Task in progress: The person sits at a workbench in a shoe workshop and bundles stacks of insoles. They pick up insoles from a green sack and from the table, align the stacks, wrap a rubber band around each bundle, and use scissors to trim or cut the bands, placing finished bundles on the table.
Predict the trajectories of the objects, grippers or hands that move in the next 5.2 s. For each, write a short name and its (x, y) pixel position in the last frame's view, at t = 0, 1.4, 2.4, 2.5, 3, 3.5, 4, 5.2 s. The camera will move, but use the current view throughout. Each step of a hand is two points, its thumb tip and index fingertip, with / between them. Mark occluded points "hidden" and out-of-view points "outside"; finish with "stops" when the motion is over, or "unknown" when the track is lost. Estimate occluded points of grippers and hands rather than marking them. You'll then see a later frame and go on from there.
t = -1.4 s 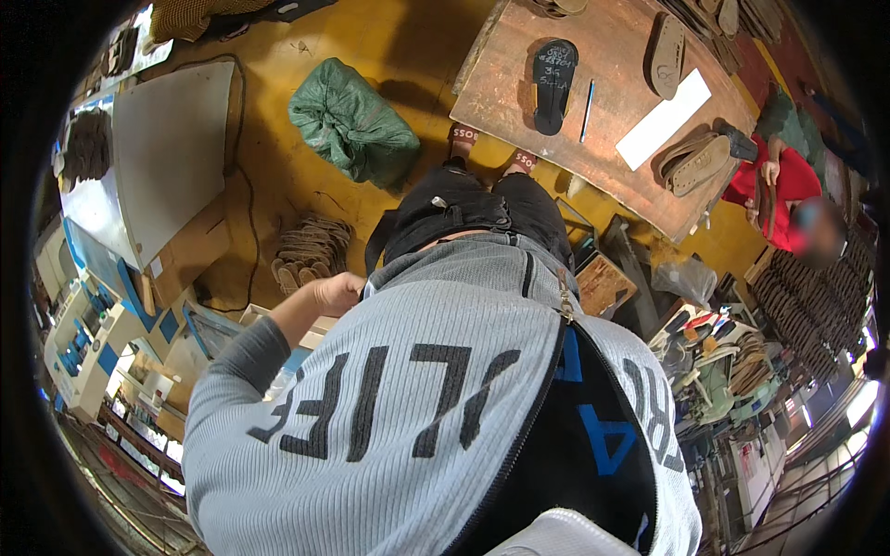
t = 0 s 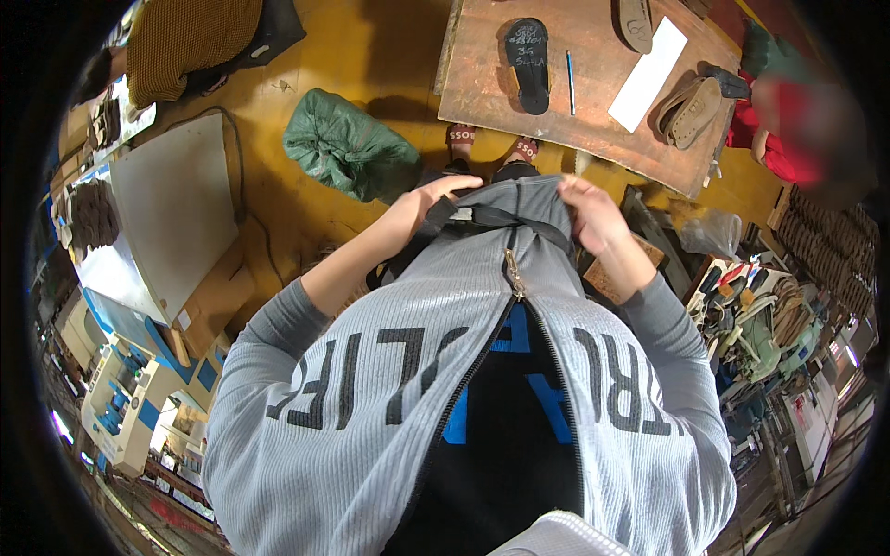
left hand: (463, 212)/(480, 186) (429, 188)/(437, 205) (378, 226)/(392, 241) (381, 229)/(395, 242) (399, 240)/(397, 229) (429, 235)/(403, 230) (415, 280)/(414, 256) (446, 348)/(458, 349)
right hand: (558, 181)/(551, 179) (595, 213)/(581, 221) (578, 262)/(563, 264) (578, 260)/(564, 260) (578, 257)/(576, 265) (432, 230)/(426, 228) (437, 222)/(435, 218) (429, 235)/(441, 216)

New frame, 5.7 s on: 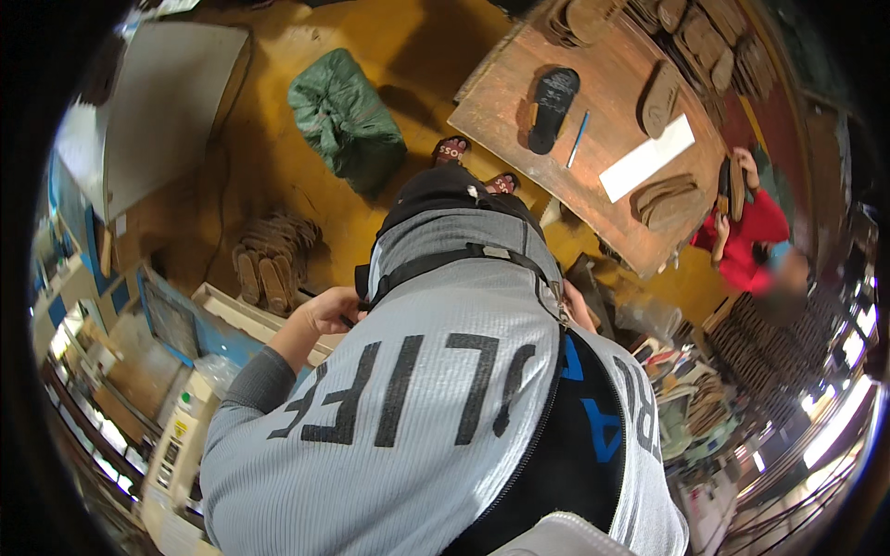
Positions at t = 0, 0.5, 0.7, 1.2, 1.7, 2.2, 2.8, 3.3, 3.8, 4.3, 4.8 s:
left hand: (367, 293)/(384, 302) (330, 262)/(342, 261) (340, 181)/(351, 187) (525, 321)/(530, 300) (526, 330)/(518, 315) (523, 342)/(529, 334) (528, 347)/(535, 337) (510, 340)/(520, 335) (527, 275)/(531, 272) (497, 236)/(504, 222) (542, 223)/(537, 221)
right hand: (553, 295)/(552, 280) (518, 332)/(508, 334) (540, 311)/(526, 317) (515, 329)/(508, 326) (476, 326)/(489, 319) (476, 382)/(461, 377) (433, 336)/(429, 324) (429, 320)/(420, 317) (512, 359)/(498, 361) (522, 314)/(524, 317) (619, 321)/(615, 319)

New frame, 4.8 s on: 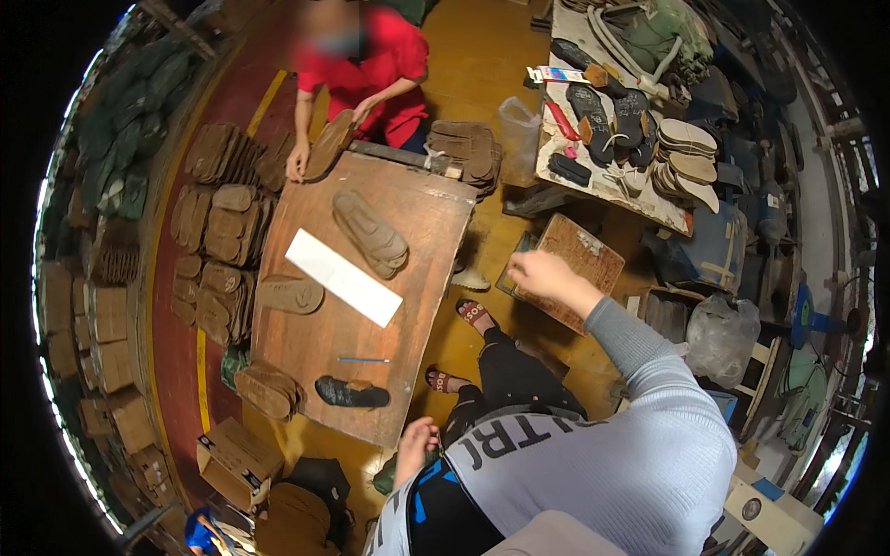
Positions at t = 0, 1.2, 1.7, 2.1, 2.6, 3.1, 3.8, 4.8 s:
red utility knife: (560, 118) (555, 115) (608, 113) (499, 234) (445, 419) (456, 380) (452, 371) (464, 360)
left hand: (424, 425)/(429, 417) (433, 433)/(434, 429) (451, 435)/(456, 431) (475, 442)/(478, 439) (456, 440)/(453, 436) (524, 384)/(516, 375) (516, 377)/(514, 377) (434, 368)/(441, 365)
right hand: (513, 273)/(517, 270) (555, 122)/(562, 118) (606, 109)/(617, 107) (509, 234)/(507, 237) (457, 413)/(463, 414) (475, 374)/(483, 384) (467, 374)/(472, 385) (460, 343)/(452, 357)

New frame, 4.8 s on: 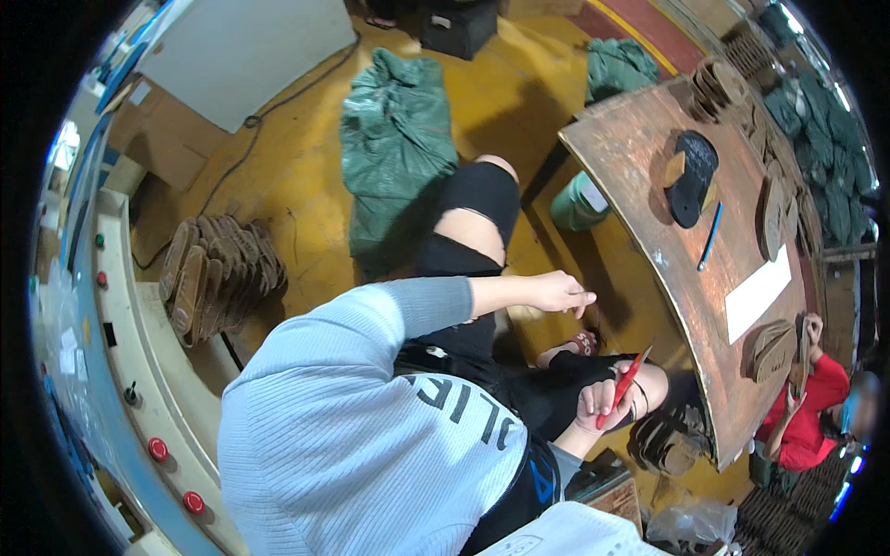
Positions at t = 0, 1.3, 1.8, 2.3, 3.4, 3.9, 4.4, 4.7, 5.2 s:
green woven sack: (398, 153) (398, 153) (398, 153) (398, 153) (397, 160) (397, 153) (400, 183) (404, 217) (403, 205)
red utility knife: (624, 385) (611, 331) (605, 333) hidden (569, 335) (565, 318) (474, 170) (435, 203) (405, 222)
left hand: (584, 304)/(570, 312) (576, 306)/(584, 293) (580, 296)/(586, 284) (576, 302)/(573, 296) (409, 128)/(388, 121) (406, 130)/(396, 140) (380, 248)/(382, 242) (375, 301)/(370, 287) (392, 295)/(381, 280)
right hand: (634, 383)/(622, 360) (603, 325)/(611, 325) (605, 327)/(610, 326) (589, 334)/(589, 331) (580, 325)/(563, 320) (564, 311)/(556, 304) (472, 186)/(471, 182) (438, 208)/(437, 199) (418, 211)/(411, 207)

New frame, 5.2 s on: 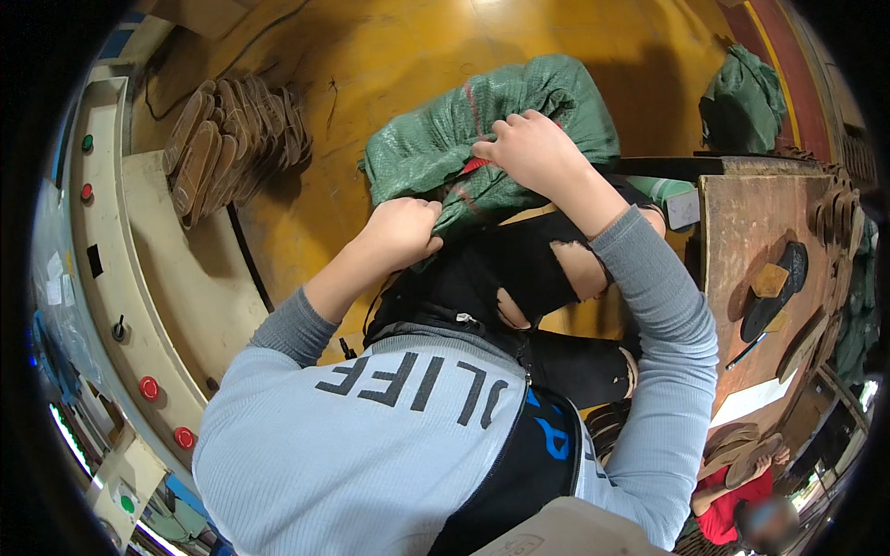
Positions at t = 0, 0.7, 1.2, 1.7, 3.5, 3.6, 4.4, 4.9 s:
green woven sack: (480, 142) (488, 140) (485, 137) (497, 130) (510, 146) (512, 146) (514, 139) (516, 137)
red utility knife: (476, 164) (518, 141) (541, 130) (481, 172) (570, 128) (572, 130) (583, 122) (584, 117)
left hand: (433, 243)/(425, 222) (434, 240)/(445, 211) (448, 236)/(445, 207) (467, 228)/(462, 205) (502, 102)/(511, 91) (504, 101)/(512, 90) (479, 122)/(492, 108) (486, 116)/(497, 107)
right hand: (496, 158)/(489, 149) (527, 145)/(524, 136) (557, 128)/(558, 132) (501, 168)/(496, 166) (577, 126)/(576, 120) (578, 128)/(577, 122) (593, 123)/(594, 122) (590, 118)/(592, 120)

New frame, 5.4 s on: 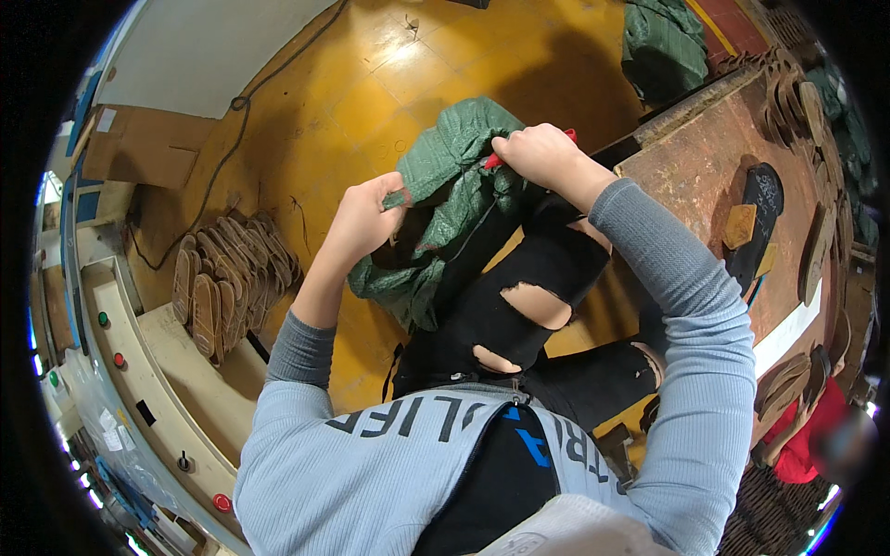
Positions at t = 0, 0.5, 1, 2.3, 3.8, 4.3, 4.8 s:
green woven sack: (438, 208) (442, 207) (450, 185) (447, 156) (438, 198) (443, 186) (429, 148)
red utility knife: (501, 158) (517, 170) (691, 496) outside hidden hidden outside
left hand: (392, 208)/(399, 197) (369, 159)/(370, 145) (452, 177)/(427, 169) (452, 197)/(432, 165) (450, 205)/(455, 176) (483, 153)/(491, 150) (429, 129)/(440, 129)
right hand: (513, 155)/(517, 154) (543, 179)/(546, 169) (676, 478)/(664, 479) outside (461, 179)/(486, 176) (477, 197)/(493, 184) (678, 522)/(682, 515)

